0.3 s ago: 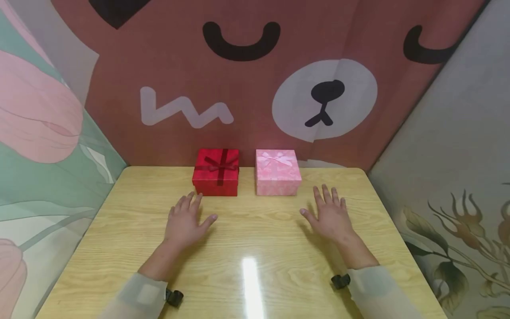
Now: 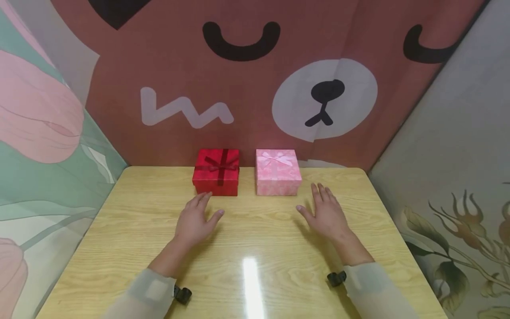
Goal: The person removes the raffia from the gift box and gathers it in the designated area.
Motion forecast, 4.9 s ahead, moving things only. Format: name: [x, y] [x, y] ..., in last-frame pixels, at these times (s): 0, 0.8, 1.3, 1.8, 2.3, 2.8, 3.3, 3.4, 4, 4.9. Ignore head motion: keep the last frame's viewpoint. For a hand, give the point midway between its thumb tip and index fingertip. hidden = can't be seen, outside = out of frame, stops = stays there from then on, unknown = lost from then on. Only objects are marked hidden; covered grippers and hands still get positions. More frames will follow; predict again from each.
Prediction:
pink gift box lid with bow: [277, 166] [277, 166] [277, 166] [277, 166] [277, 165] [277, 167] [274, 170] [274, 172] [272, 177] [268, 189]
pink gift box base: [277, 188] [277, 188] [277, 188] [277, 188] [277, 189] [276, 190] [274, 194] [274, 195] [271, 202] [268, 217]
left hand: [219, 203] [242, 193] [251, 187] [257, 181] [261, 178] [261, 178] [259, 182] [258, 183] [256, 191] [251, 205]
right hand: [309, 195] [303, 187] [300, 181] [297, 178] [297, 177] [296, 178] [295, 181] [295, 183] [293, 189] [290, 203]

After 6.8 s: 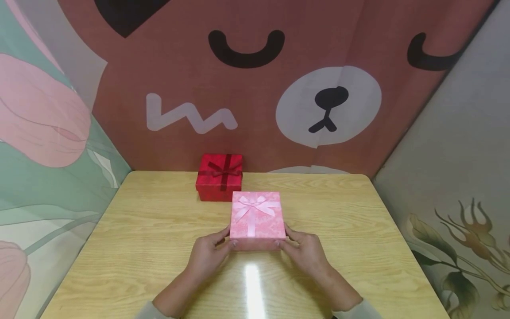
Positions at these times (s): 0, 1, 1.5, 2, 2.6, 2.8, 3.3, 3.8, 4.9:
pink gift box lid with bow: [257, 215] [255, 206] [246, 202] [233, 201] [213, 196] [206, 198] [192, 204] [183, 207] [165, 209]
left hand: [236, 235] [233, 224] [223, 219] [208, 216] [189, 213] [181, 210] [164, 211] [154, 216] [143, 220]
right hand: [280, 234] [281, 224] [272, 219] [259, 218] [244, 217] [238, 218] [220, 221] [206, 223] [188, 217]

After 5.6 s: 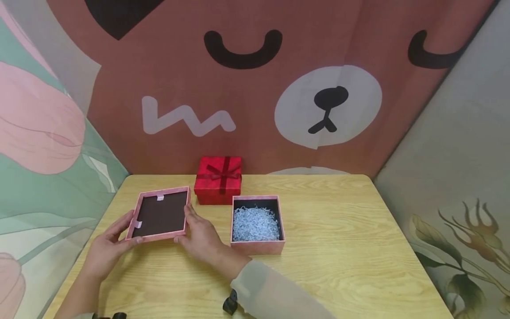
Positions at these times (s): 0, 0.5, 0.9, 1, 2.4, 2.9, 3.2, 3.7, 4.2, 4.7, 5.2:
pink gift box lid with bow: [160, 214] [166, 212] stops
left hand: [139, 224] [147, 219] [151, 218] [152, 217] [148, 210] [163, 204] [178, 205] [196, 208] [213, 211] [235, 221] [239, 226]
right hand: [181, 222] [186, 218] [189, 217] [190, 217] [190, 212] [190, 206] [200, 201] [220, 204] [237, 211] [243, 216] [245, 220]

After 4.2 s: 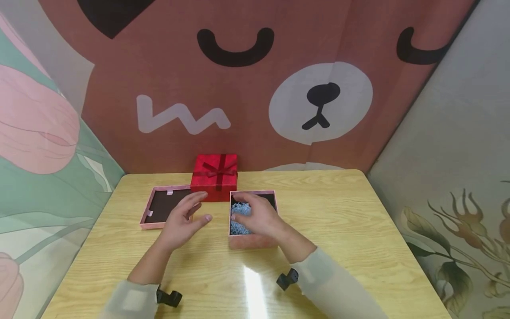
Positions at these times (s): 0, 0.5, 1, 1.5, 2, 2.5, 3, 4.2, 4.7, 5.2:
bunch of light blue raffia: [241, 218] [241, 218] [241, 218] [234, 212] [235, 215] [238, 215] [243, 213] [260, 200] [272, 198] [295, 197]
left hand: [212, 207] [233, 215] [237, 220] stops
right hand: [235, 206] [241, 211] [243, 215] [242, 219] [241, 221] [246, 212] [246, 206] [263, 193] [275, 189] [297, 187]

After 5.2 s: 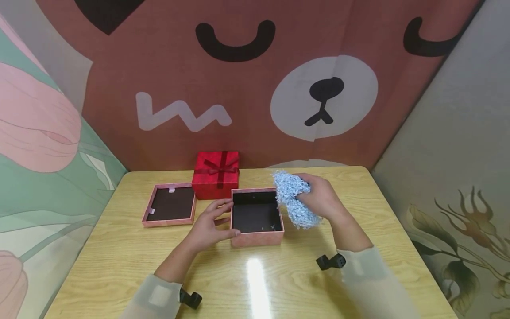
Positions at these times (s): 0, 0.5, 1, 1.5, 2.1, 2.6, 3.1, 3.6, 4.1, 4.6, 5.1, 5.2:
bunch of light blue raffia: [296, 199] [316, 206] [323, 212] [322, 212] [321, 213] [329, 209] stops
right hand: [299, 185] [321, 193] [330, 200] [331, 203] [327, 198] [324, 195] [311, 194] [294, 203] [280, 214] [278, 217] [283, 214] [283, 214]

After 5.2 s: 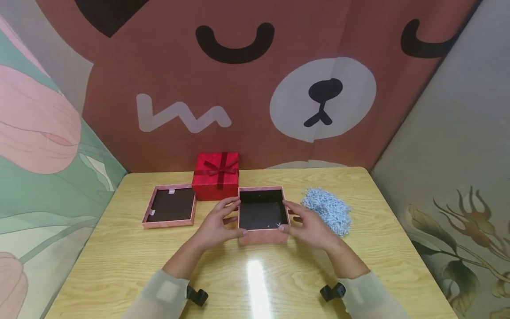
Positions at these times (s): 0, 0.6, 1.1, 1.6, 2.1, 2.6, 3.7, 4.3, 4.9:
pink gift box base: [263, 215] [268, 208] [269, 200] [269, 193] [270, 184] [271, 179] [272, 175] stops
left hand: [246, 217] [252, 208] [254, 199] [254, 193] [255, 183] [256, 177] [258, 171] [259, 168] [248, 168]
right hand: [283, 214] [288, 205] [288, 196] [288, 188] [289, 179] [290, 174] [293, 170] [289, 169] [274, 168]

